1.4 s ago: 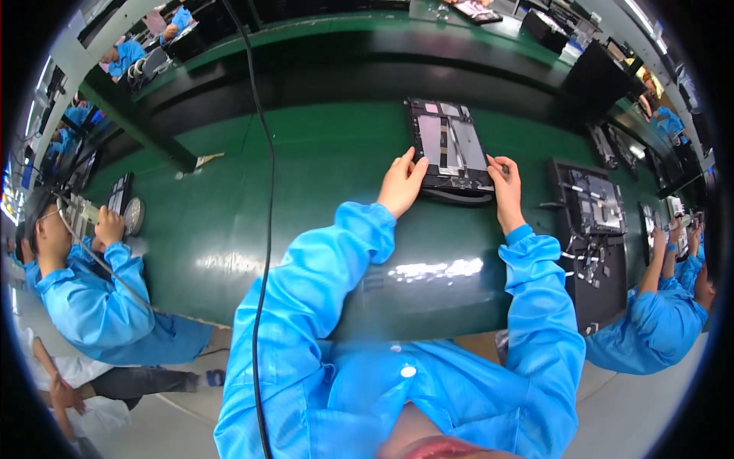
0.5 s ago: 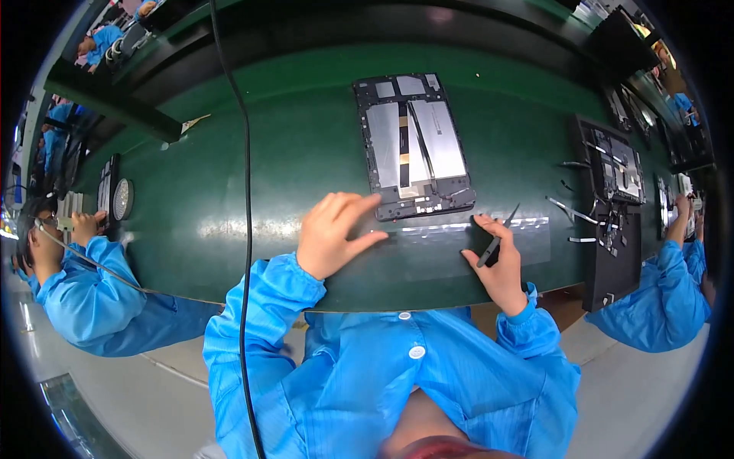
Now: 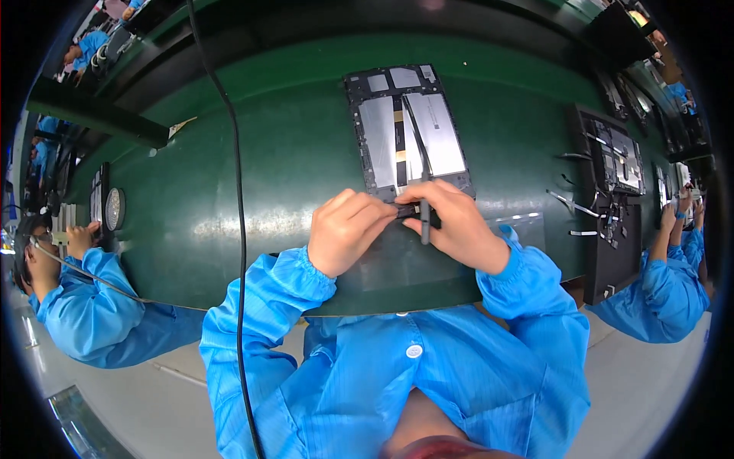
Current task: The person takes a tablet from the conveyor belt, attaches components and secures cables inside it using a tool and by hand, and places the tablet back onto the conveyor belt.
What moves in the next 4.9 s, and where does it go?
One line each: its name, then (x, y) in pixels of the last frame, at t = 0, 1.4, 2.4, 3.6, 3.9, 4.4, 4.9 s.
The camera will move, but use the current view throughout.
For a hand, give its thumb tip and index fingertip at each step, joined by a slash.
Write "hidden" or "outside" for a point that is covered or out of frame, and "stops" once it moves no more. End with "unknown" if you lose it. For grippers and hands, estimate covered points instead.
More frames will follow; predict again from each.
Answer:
black tweezers: (424, 215) (421, 204) (416, 204) (417, 202) (464, 209) (442, 226) (456, 215)
left hand: (385, 219)/(388, 212) (385, 225)/(383, 211) (358, 240)/(381, 216) stops
right hand: (415, 223)/(414, 198) (399, 216)/(401, 196) (399, 218)/(397, 196) (403, 216)/(397, 192) (436, 211)/(422, 189) (426, 225)/(410, 211) (439, 216)/(429, 205)

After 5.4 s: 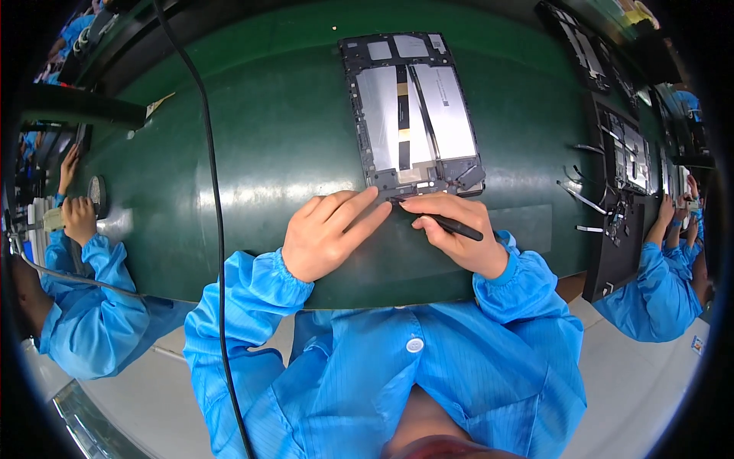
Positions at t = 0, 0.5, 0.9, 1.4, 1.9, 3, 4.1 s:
black tweezers: (444, 221) (460, 218) (406, 219) (397, 223) (425, 149) (410, 154) (446, 163)
left hand: (355, 230)/(382, 204) (351, 253)/(361, 236) (356, 278)/(376, 260) (357, 276)/(377, 258) (362, 230)/(380, 213) (358, 228)/(377, 210) (356, 226)/(387, 207)
right hand: (424, 219)/(409, 203) (440, 218)/(425, 206) (390, 226)/(396, 216) (384, 226)/(391, 218) (408, 150)/(408, 150) (390, 157)/(398, 160) (433, 166)/(436, 164)

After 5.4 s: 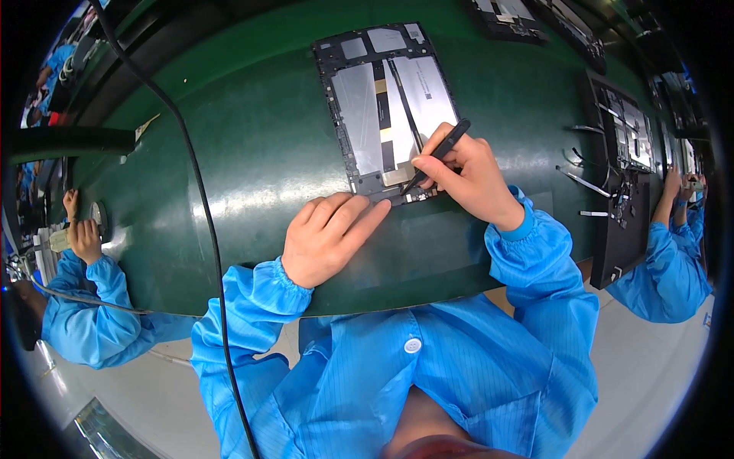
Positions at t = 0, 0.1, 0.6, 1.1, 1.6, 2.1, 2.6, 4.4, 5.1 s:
open tablet chassis: (387, 109) (388, 109) (393, 106) outside (247, 5) stops
open tablet chassis: (505, 17) (505, 17) (505, 17) (505, 17) outside (471, 103) (415, 126) (399, 111) (401, 113)
black tweezers: (436, 156) (436, 156) (462, 125) (527, 60) (530, 38) (506, 142) (506, 155) (416, 171) (411, 174)
left hand: (354, 227)/(382, 205) (357, 227)/(383, 205) (364, 223)/(381, 203) (277, 46)/(278, 27) (430, 32)/(420, 1) (388, 177)/(371, 116) (356, 208)/(343, 155) (376, 204)/(377, 191) (373, 204)/(370, 194)
right hand: (415, 160)/(426, 161) (415, 161)/(426, 162) (459, 113)/(456, 114) (518, 48)/(517, 39) (512, 20)/(524, 19) (479, 169)/(493, 108) (464, 182)/(482, 122) (392, 193)/(384, 162) (390, 195)/(382, 168)

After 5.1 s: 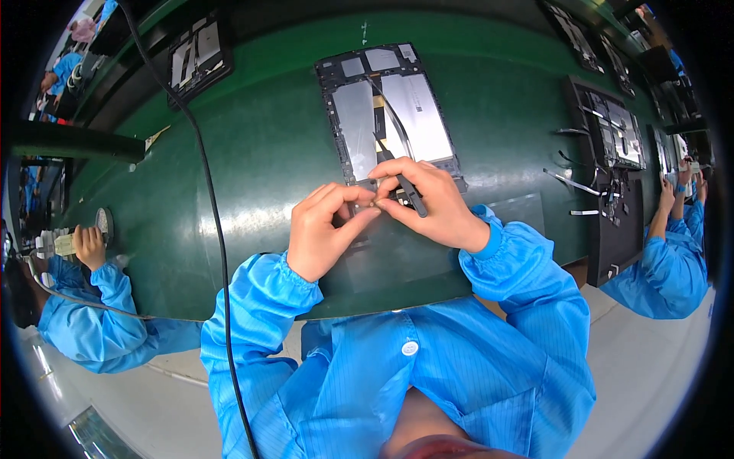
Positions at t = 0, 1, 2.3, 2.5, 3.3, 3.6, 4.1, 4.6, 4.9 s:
black tweezers: (404, 181) (402, 181) (401, 191) (448, 204) (445, 195) (439, 211) (435, 206) (387, 220) (386, 218)
left hand: (370, 211)/(367, 200) (369, 217)/(363, 207) (347, 237)/(374, 212) (345, 233)/(373, 209) (342, 233)/(371, 210) (341, 237)/(365, 213) (338, 233)/(357, 210) (345, 281)/(361, 257) (347, 281)/(363, 257)
right hand: (385, 201)/(377, 176) (385, 206)/(376, 180) (390, 205)/(374, 180) (421, 207)/(404, 181) (425, 199)/(415, 190) (416, 214)/(404, 198) (412, 219)/(399, 201) (368, 233)/(371, 225) (366, 233)/(374, 223)

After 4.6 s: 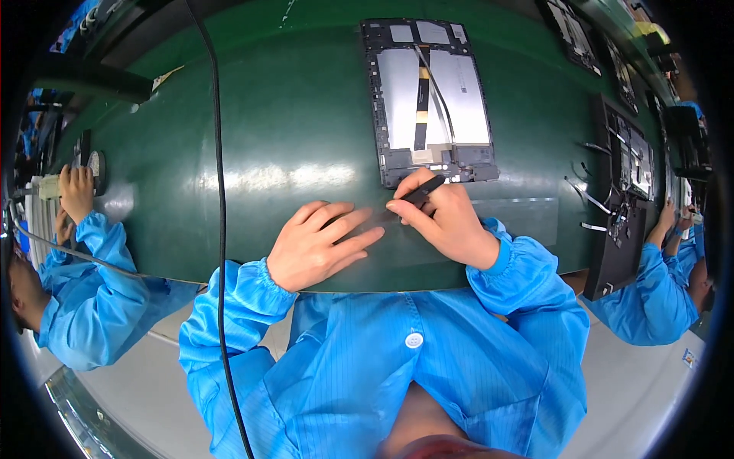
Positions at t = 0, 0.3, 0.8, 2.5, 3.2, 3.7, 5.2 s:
black tweezers: (413, 196) (411, 194) (459, 141) (432, 135) (433, 135) (461, 144) (462, 145)
left hand: (356, 254)/(378, 230) (358, 254)/(380, 232) (362, 241)/(382, 223) (368, 210)/(390, 191) (367, 213)/(399, 190) (364, 208)/(400, 189) (369, 202)/(407, 187)
right hand: (392, 207)/(395, 198) (388, 206)/(397, 197) (445, 135)/(447, 138) (412, 136)/(416, 140) (414, 136)/(420, 140) (446, 143)/(453, 141) (443, 143)/(455, 148)

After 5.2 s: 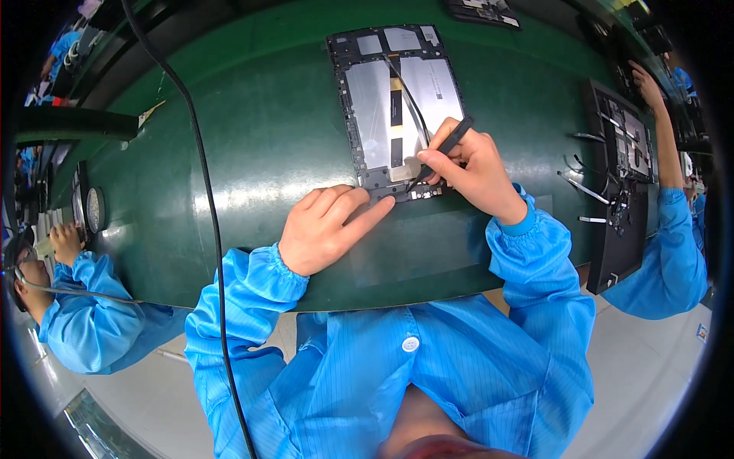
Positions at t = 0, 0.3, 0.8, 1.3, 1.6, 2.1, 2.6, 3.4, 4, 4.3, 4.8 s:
open tablet chassis: (399, 109) (399, 109) (402, 108) (319, 8) (258, 1) stops
open tablet chassis: (483, 10) (483, 10) (483, 10) (483, 10) (483, 10) outside (465, 10) (392, 117) (390, 110) stops
black tweezers: (440, 154) (441, 156) (495, 126) hidden hidden hidden (621, 199) (494, 171) (401, 183) (407, 181) (408, 180)
left hand: (354, 221)/(389, 203) (365, 223)/(393, 203) (374, 216)/(390, 196) (326, 54)/(323, 25) (357, 10)/outside (401, 6)/outside (370, 88)/(416, 62) (349, 222)/(339, 174) (354, 200)/(357, 192) (361, 205)/(361, 189) (360, 204)/(359, 188)
right hand: (420, 154)/(434, 158) (421, 157)/(434, 158) (489, 119)/(460, 108) unknown

